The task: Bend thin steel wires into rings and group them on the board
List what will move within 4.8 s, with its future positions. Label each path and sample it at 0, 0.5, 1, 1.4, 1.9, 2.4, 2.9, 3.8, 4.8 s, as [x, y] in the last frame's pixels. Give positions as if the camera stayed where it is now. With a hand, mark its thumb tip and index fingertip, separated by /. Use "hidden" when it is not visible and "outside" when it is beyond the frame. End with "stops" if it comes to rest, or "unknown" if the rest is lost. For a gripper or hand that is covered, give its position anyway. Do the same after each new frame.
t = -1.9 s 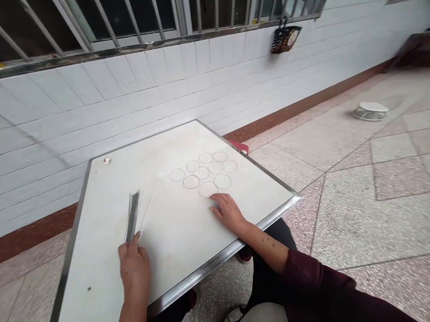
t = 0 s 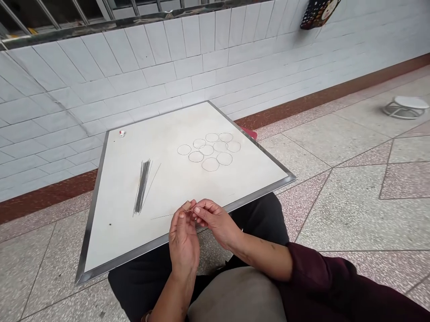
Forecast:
thin steel wire: [190, 210] [191, 209] [193, 206] [189, 207] [186, 209] [190, 212] [196, 212] [199, 216] [210, 238]
left hand: [181, 211]/[187, 203] [179, 211]/[182, 205] [180, 208]/[182, 204] [176, 208]/[178, 204] [172, 210]/[173, 205] [176, 211]/[180, 208] [181, 214]/[189, 212] [189, 228]/[198, 230] [200, 235]/[206, 244]
right hand: [194, 208]/[194, 213] [196, 208]/[194, 213] [204, 201]/[199, 198] [203, 200]/[198, 200] [200, 205]/[192, 205] [210, 199]/[200, 196] [213, 198]/[202, 188] [211, 215]/[198, 203] [210, 232]/[193, 231]

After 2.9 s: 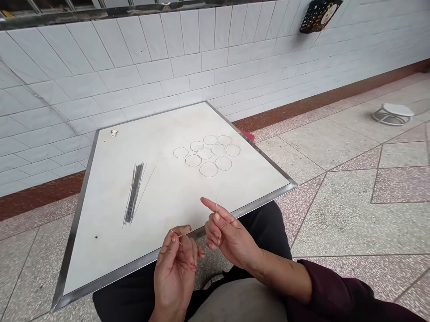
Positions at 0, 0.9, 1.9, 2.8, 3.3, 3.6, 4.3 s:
thin steel wire: [196, 230] [199, 236] [212, 263] [214, 283] [216, 276] [216, 277] [218, 283]
left hand: [178, 233]/[188, 229] [187, 251]/[199, 253] [200, 260]/[208, 271] [202, 268]/[211, 288] [201, 258]/[210, 275] [205, 263]/[212, 278] [212, 267]/[219, 282]
right hand: [216, 214]/[202, 199] [213, 236]/[199, 221] [212, 254]/[192, 254] [211, 264]/[195, 262] [211, 258]/[199, 269] [210, 264]/[198, 264] [209, 263]/[209, 263]

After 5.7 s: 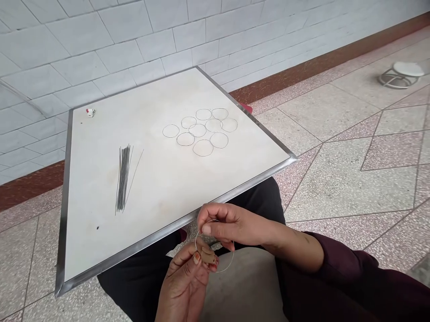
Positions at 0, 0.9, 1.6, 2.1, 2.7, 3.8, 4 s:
thin steel wire: [215, 249] [226, 259] [225, 252] [220, 257] [207, 239] [207, 237] [211, 242]
left hand: [201, 254]/[205, 260] [214, 263]/[217, 267] [214, 258]/[218, 259] [205, 266]/[211, 279] [194, 244]/[195, 242] [196, 248]/[195, 244] [201, 251]/[199, 247]
right hand: [201, 230]/[202, 233] [206, 245]/[207, 249] [206, 248]/[205, 247] [205, 239]/[209, 239] [226, 297]/[186, 209] [228, 292]/[195, 204] [226, 294]/[197, 208]

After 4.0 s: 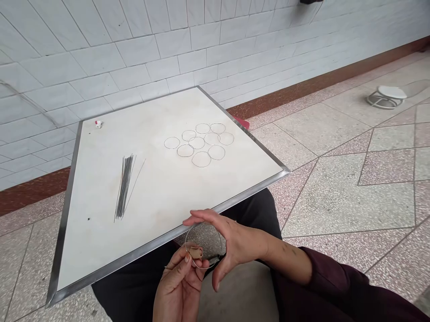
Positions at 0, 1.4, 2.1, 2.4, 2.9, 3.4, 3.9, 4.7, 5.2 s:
thin steel wire: [205, 246] [215, 250] [204, 243] [205, 242] [197, 243] [195, 237] [194, 238] [193, 237] [191, 240]
left hand: [195, 255]/[194, 252] [203, 265]/[204, 263] [197, 258]/[198, 252] [195, 256]/[196, 253] [188, 256]/[191, 257] [189, 257]/[191, 254] [186, 254]/[189, 251] [185, 256]/[188, 250] [182, 256]/[184, 253]
right hand: [219, 300]/[193, 212] [223, 300]/[196, 225] [211, 291]/[192, 220] [204, 280]/[194, 218] [199, 276]/[198, 262] [199, 268]/[196, 261] [197, 270]/[194, 260] [197, 261]/[195, 263] [196, 271]/[193, 262]

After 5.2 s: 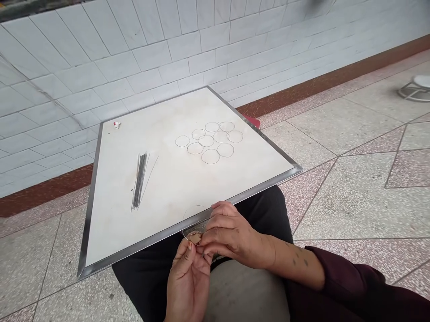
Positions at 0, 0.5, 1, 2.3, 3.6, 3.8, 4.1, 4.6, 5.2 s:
thin steel wire: [200, 225] [202, 227] [202, 226] [214, 244] [225, 255] [223, 253] [222, 255] stops
left hand: [192, 239]/[194, 237] [194, 240]/[194, 237] [196, 242]/[195, 234] [200, 249]/[202, 252] [209, 249]/[219, 252] [206, 247]/[213, 245] [208, 249]/[215, 249] [209, 249]/[212, 254] [210, 251]/[213, 261]
right hand: [204, 250]/[202, 243] [204, 248]/[204, 247] [205, 249]/[201, 242] [209, 225]/[206, 226] [211, 248]/[209, 251] [210, 244]/[208, 246] [210, 248]/[209, 249] [210, 247]/[207, 244] [209, 247]/[205, 247]

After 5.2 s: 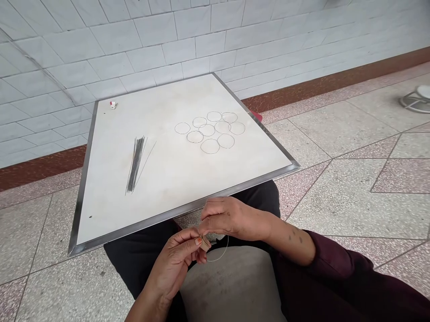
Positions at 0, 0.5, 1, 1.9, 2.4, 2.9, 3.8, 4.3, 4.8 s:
thin steel wire: [213, 241] [214, 244] [215, 241] [218, 247] [216, 244] [217, 247] [203, 245] [196, 241] [197, 240]
left hand: [204, 237]/[206, 246] [202, 238]/[202, 247] [203, 237]/[202, 241] [205, 239]/[208, 246] [203, 238]/[205, 236] [203, 240]/[204, 244] [174, 217]/[194, 218] [172, 217]/[199, 207] [176, 217]/[202, 209]
right hand: [203, 233]/[199, 233] [202, 230]/[200, 230] [205, 228]/[199, 232] [203, 237]/[200, 237] [203, 230]/[198, 233] [204, 232]/[199, 235] [200, 226]/[199, 227] [196, 221]/[191, 223] [197, 220]/[191, 223]

